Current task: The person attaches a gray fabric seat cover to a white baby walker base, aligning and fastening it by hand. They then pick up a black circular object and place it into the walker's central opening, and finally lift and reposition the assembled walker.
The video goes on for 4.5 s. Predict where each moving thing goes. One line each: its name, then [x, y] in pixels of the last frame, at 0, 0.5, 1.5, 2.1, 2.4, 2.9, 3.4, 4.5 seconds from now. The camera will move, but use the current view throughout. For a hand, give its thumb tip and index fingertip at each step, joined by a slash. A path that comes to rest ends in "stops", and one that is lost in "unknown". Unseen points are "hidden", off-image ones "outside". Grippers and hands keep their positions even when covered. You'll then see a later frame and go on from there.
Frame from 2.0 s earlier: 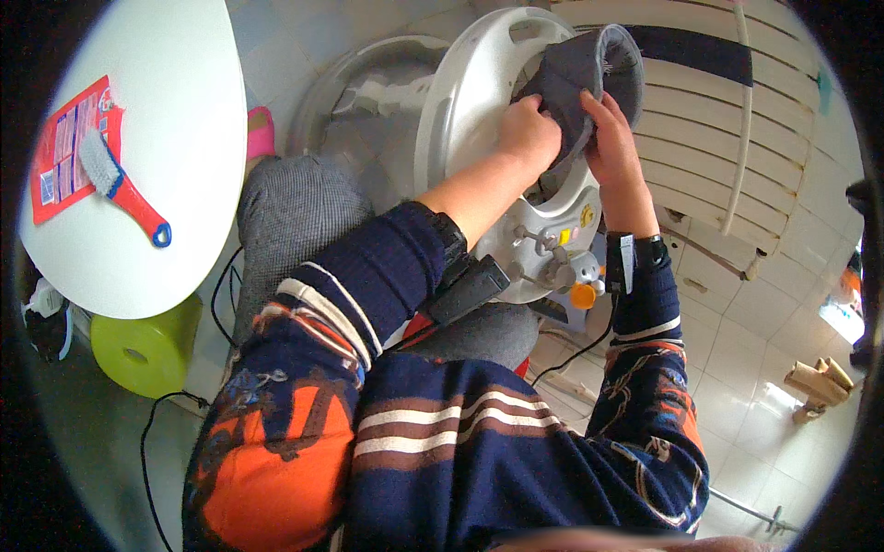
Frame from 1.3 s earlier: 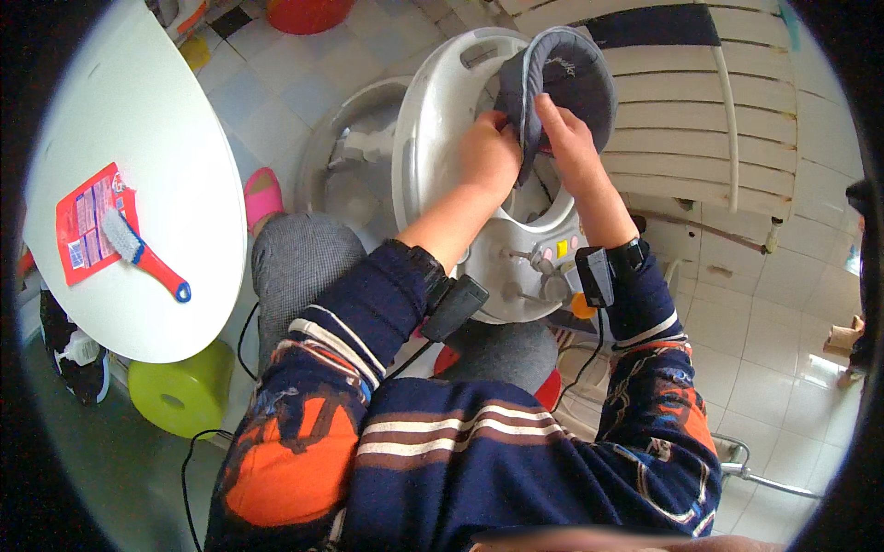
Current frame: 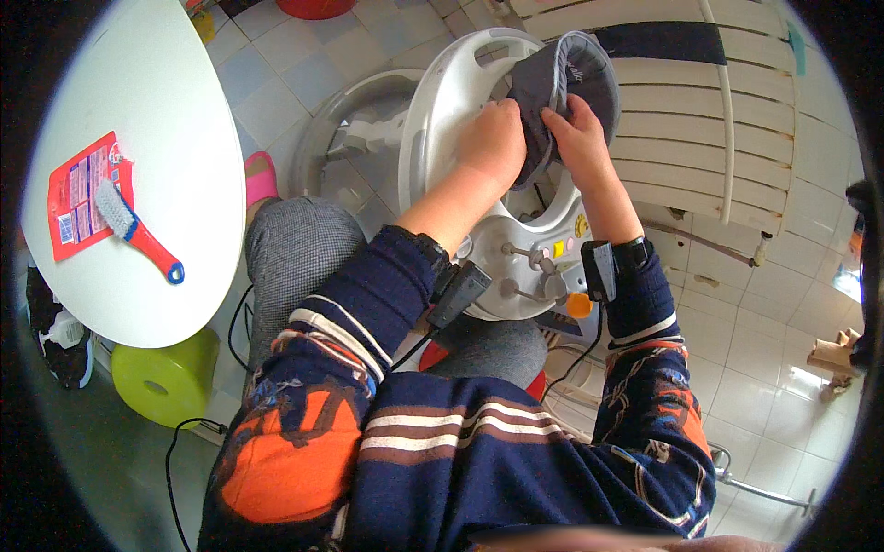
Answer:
white baby walker: [481, 186] [481, 186] [481, 186] [481, 186] [481, 186] [481, 186] [481, 186] [523, 204]
gray fabric seat cover: [561, 88] [562, 86] [561, 84] [557, 87] [557, 88] [559, 87] [560, 87] [541, 103]
left hand: [512, 119]/[508, 119] [515, 118]/[512, 118] [522, 127]/[514, 115] [530, 133]/[516, 120] [523, 127]/[520, 119] [528, 122]/[521, 111] [533, 121]/[523, 113] [482, 77]/[454, 73]
right hand: [543, 110]/[548, 98] [545, 106]/[545, 95] [555, 99]/[547, 91] [559, 99]/[548, 92] [553, 102]/[545, 95] [554, 102]/[544, 96] [556, 106]/[544, 102] [632, 176]/[623, 162]

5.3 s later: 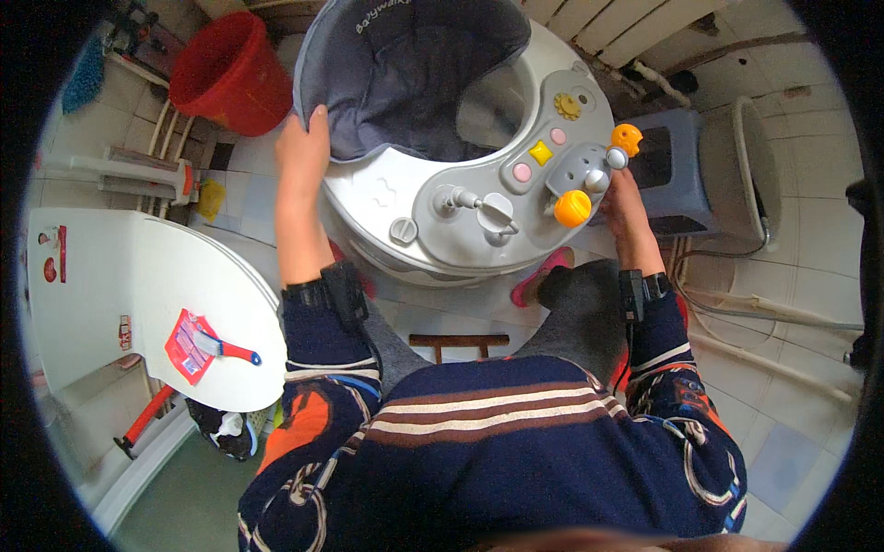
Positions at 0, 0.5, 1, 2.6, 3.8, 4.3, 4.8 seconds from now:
white baby walker: [467, 155] [458, 158] [463, 163] [453, 139] [454, 155] stops
gray fabric seat cover: [405, 76] [399, 70] [375, 71] [430, 36] [419, 46] [420, 57] [421, 58]
left hand: [319, 106]/[300, 111] [391, 127]/[407, 92] [455, 138]/[455, 130] [456, 74]/[455, 74] [454, 74]/[453, 78] [500, 122]/[485, 82] [493, 107]/[488, 91]
right hand: [606, 161]/[596, 157] [595, 166]/[602, 158] [592, 170]/[602, 161] [580, 160]/[586, 154] [488, 96]/[489, 72] [514, 84]/[505, 79] [518, 94]/[494, 77]

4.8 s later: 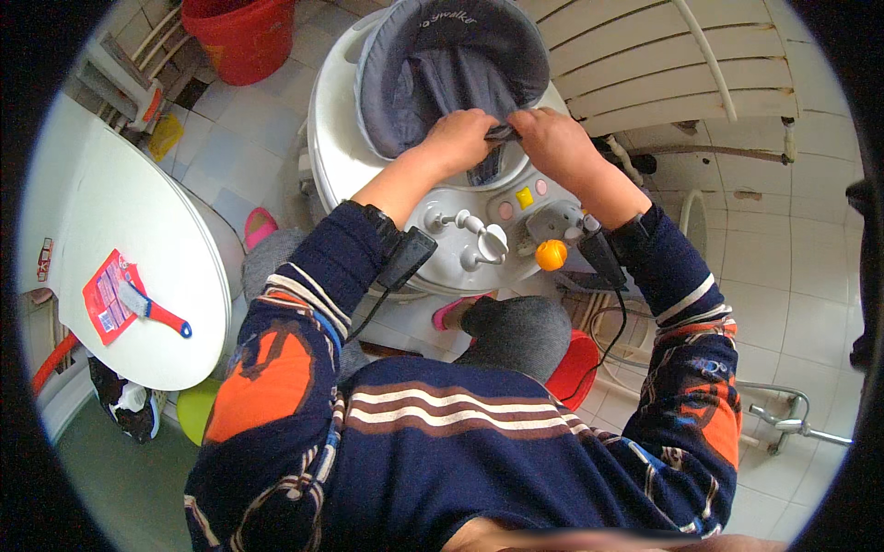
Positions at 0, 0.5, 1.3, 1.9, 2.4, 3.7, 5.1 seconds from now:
left hand: [494, 146]/[493, 130] [483, 145]/[483, 133] [500, 149]/[495, 136] [499, 152]/[505, 134] [501, 146]/[498, 139] [495, 144]/[493, 140] [481, 132]/[481, 127]
right hand: [524, 143]/[510, 121] [516, 153]/[500, 119] [519, 158]/[511, 132] [512, 140]/[519, 155] [517, 146]/[518, 129] [515, 140]/[504, 126] [490, 134]/[492, 149]

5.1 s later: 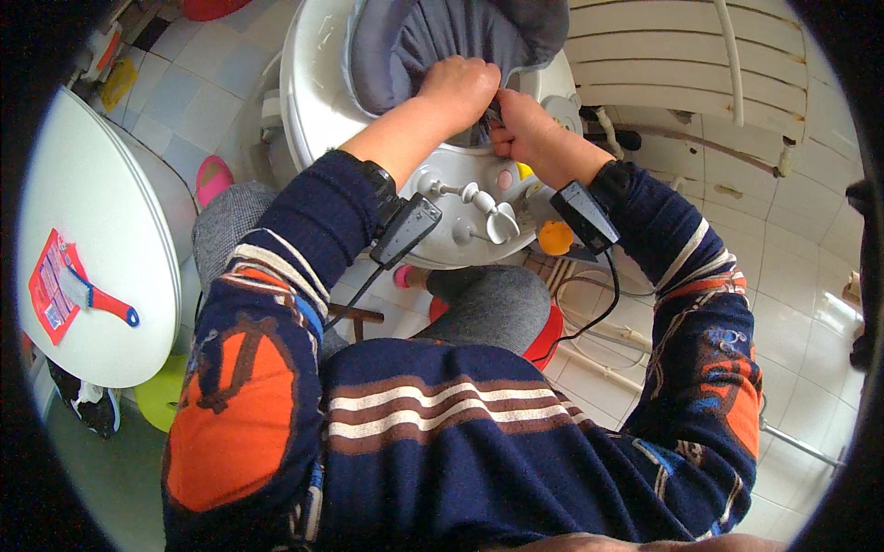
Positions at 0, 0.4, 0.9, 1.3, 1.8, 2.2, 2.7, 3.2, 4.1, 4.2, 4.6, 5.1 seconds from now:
gray fabric seat cover: [450, 39] [455, 31] [467, 1] outside outside outside [460, 8] outside stops
left hand: [481, 87]/[481, 82] [484, 83]/[491, 72] [477, 34]/[482, 14] [498, 50]/[498, 48] [505, 33]/[497, 34] outside [420, 78]/[407, 57] [477, 61]/[438, 45] [336, 181]/[301, 110] [332, 181]/[296, 109] [362, 185]/[340, 98] [413, 144]/[414, 72]
right hand: [490, 91]/[491, 107] [510, 109]/[517, 102] [511, 26]/[501, 9] [485, 7]/[486, 10] [495, 7]/[504, 13] [466, 13]/[486, 18] [619, 169]/[626, 142] [566, 273]/[584, 251] [593, 286]/[585, 261] [600, 306]/[594, 284] [600, 339]/[598, 321] [687, 384]/[694, 389]

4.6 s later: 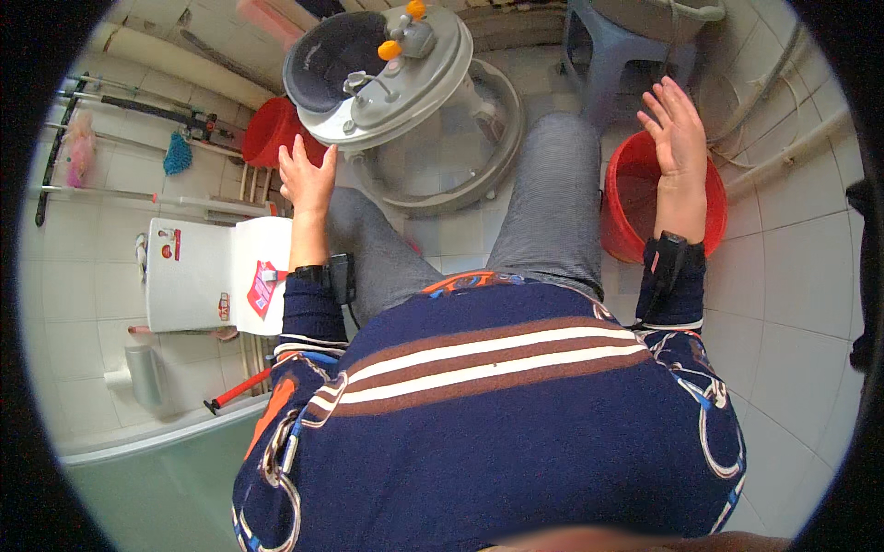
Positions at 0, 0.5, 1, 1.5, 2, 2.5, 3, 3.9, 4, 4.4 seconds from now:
white baby walker: [403, 103] [403, 103] [404, 80] [399, 87] stops
black handheld shower head: hidden outside outside outside outside [441, 63] [460, 64] [537, 45] [544, 47] [559, 54]
left hand: [335, 148]/[297, 135] [397, 120]/[364, 100] [397, 117]/[364, 99] [397, 120]/[361, 101] [495, 7]/[525, 24] [485, 65]/[479, 70] [506, 78]/[496, 81] [457, 148]/[450, 141] [437, 154]/[430, 149] [434, 169]/[425, 163]

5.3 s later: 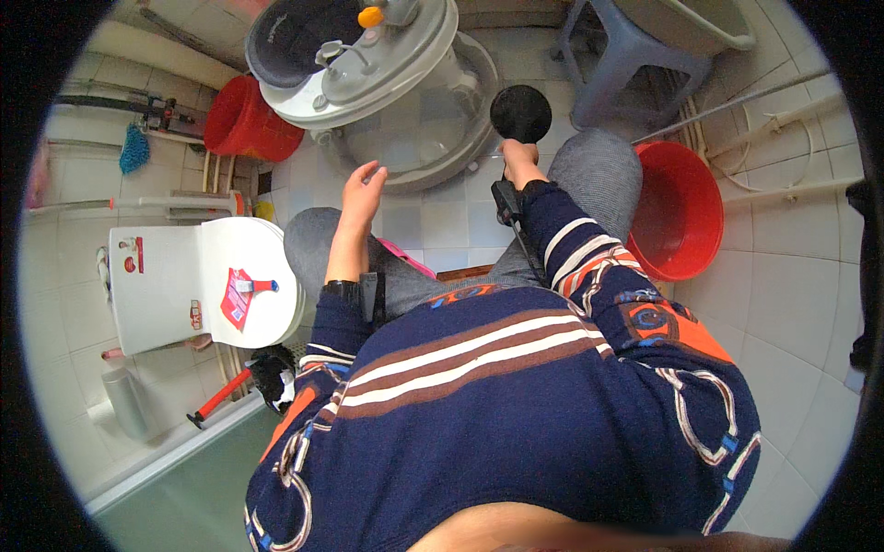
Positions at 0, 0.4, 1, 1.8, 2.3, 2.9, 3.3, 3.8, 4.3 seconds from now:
white baby walker: [376, 76] [376, 76] [376, 76] [376, 76] [376, 63] [379, 63] [384, 56] [392, 61] [409, 64]
black handheld shower head: [521, 119] [480, 140] [429, 196] [359, 162] [366, 158] [453, 116] [490, 13] [549, 12] [476, 144]
left hand: [384, 170]/[377, 162] [361, 167]/[356, 160] [277, 178]/[278, 168] [261, 203]/[263, 194] [336, 123]/[310, 91] [383, 101]/[354, 67] [444, 69]/[411, 42] [400, 96]/[381, 87] [408, 86]/[405, 84]
right hand: [503, 144]/[510, 148] [483, 172]/[493, 165] [455, 193]/[451, 185] [388, 164]/[382, 150] [397, 162]/[392, 147] [479, 126]/[480, 113] [496, 45]/[512, 20] [538, 48]/[550, 36] [481, 165]/[487, 150]

